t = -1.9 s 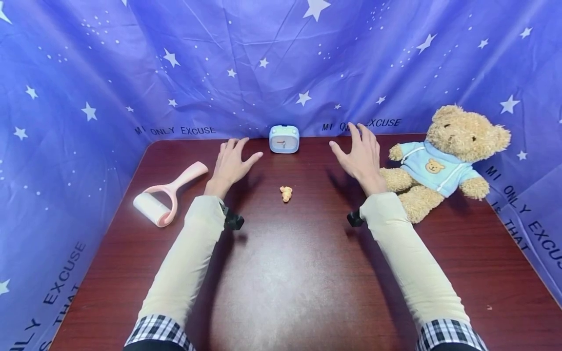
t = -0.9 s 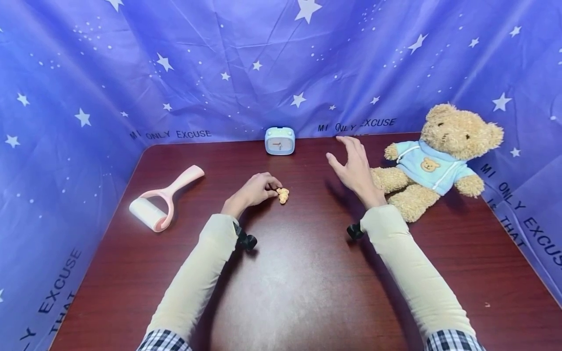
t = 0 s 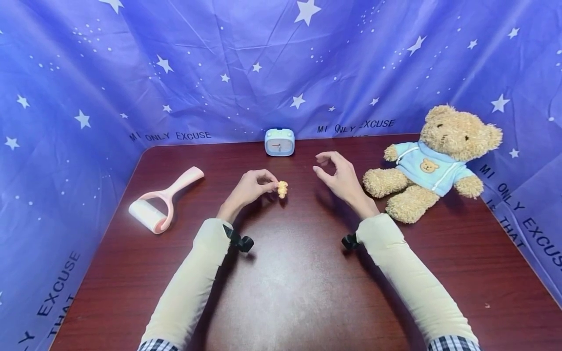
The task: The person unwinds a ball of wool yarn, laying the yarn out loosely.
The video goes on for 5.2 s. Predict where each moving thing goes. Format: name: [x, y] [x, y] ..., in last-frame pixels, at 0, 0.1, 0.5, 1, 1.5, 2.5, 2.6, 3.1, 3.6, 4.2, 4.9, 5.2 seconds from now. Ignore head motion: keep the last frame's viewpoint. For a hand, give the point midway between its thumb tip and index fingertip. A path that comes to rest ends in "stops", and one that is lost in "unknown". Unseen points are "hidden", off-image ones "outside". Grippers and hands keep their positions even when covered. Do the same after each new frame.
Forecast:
small ball of peach yarn: [283, 189] [283, 185] [285, 179] [285, 179] [284, 180] [265, 170] [262, 170] [254, 171] [247, 170] [242, 170] stops
left hand: [281, 185] [281, 182] [281, 176] [285, 171] [284, 176] [266, 170] [264, 170] [255, 170] [247, 170] [241, 170] [235, 169] [239, 168]
right hand: [320, 162] [316, 165] [299, 177] [292, 176] [293, 176] [325, 157] [330, 155] [356, 146] [380, 140] [412, 131] [425, 131] [395, 148]

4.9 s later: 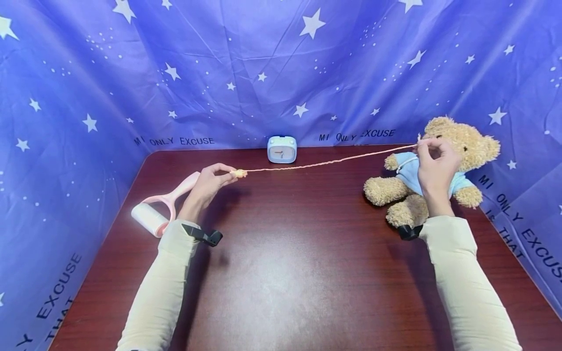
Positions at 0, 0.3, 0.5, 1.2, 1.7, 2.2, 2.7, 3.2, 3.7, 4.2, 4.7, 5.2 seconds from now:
small ball of peach yarn: [240, 174] [244, 174] [248, 173] [263, 176] [269, 179] [273, 180] [276, 179] [275, 179] [270, 174] [265, 173] [261, 173] [257, 173]
left hand: [238, 174] [243, 174] [248, 173] [263, 175] [269, 177] [272, 177] [275, 176] [274, 177] [269, 173] [263, 171] [260, 172] [256, 172]
right hand: [425, 140] [395, 156] [382, 165] [357, 192] [349, 198] [327, 183] [294, 176] [288, 175] [301, 175] [324, 167] [345, 162] [364, 158]

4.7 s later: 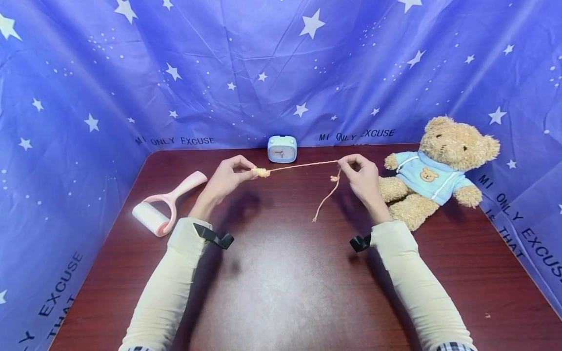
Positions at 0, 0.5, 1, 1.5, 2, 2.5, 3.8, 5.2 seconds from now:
left hand: [260, 171] [256, 171] [252, 171] [248, 170] [249, 170] [256, 170] [267, 166] [263, 166]
right hand: [345, 161] [364, 158] [382, 153] [400, 150] [384, 161] [355, 183] [297, 179] [304, 169]

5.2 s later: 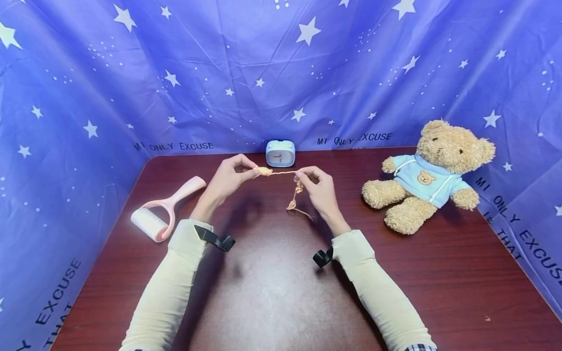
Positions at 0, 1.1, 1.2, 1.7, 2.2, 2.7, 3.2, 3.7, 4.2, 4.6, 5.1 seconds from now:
small ball of peach yarn: [264, 172] [259, 171] [258, 172] [257, 171] [255, 171] [252, 171] [250, 170] [247, 167] [250, 167] [255, 168] [261, 171]
left hand: [261, 170] [255, 171] [255, 171] [255, 170] [251, 169] [250, 169] [246, 169] [244, 165] [247, 166] [252, 168] [258, 169]
right hand: [301, 173] [341, 167] [344, 167] [360, 165] [375, 163] [389, 162] [400, 162] [403, 164] [368, 177] [343, 196] [333, 196]

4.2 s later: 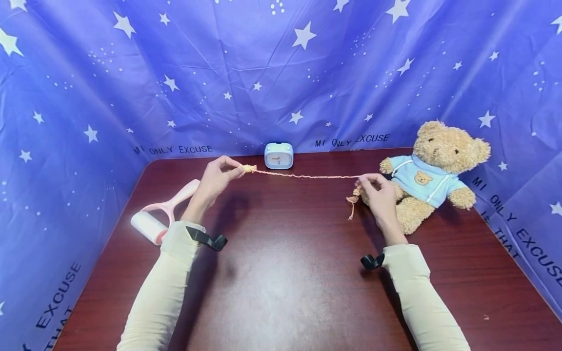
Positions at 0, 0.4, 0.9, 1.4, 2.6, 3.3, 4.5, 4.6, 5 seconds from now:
small ball of peach yarn: [249, 169] [253, 170] [259, 172] [262, 172] [262, 174] [257, 173] [254, 172] stops
left hand: [245, 168] [250, 170] [256, 171] [260, 172] [259, 173] [255, 172] [251, 171] stops
right hand: [365, 178] [341, 197] [331, 197] [301, 186] [270, 184] [305, 178] [351, 171] [353, 171] [359, 170]

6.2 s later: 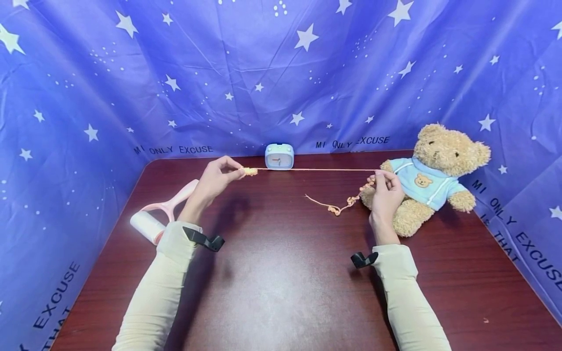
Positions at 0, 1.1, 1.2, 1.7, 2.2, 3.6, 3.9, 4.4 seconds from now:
right hand: [383, 170] [397, 170] [394, 171] [373, 178] [359, 184] [276, 178] [271, 179] [282, 176]

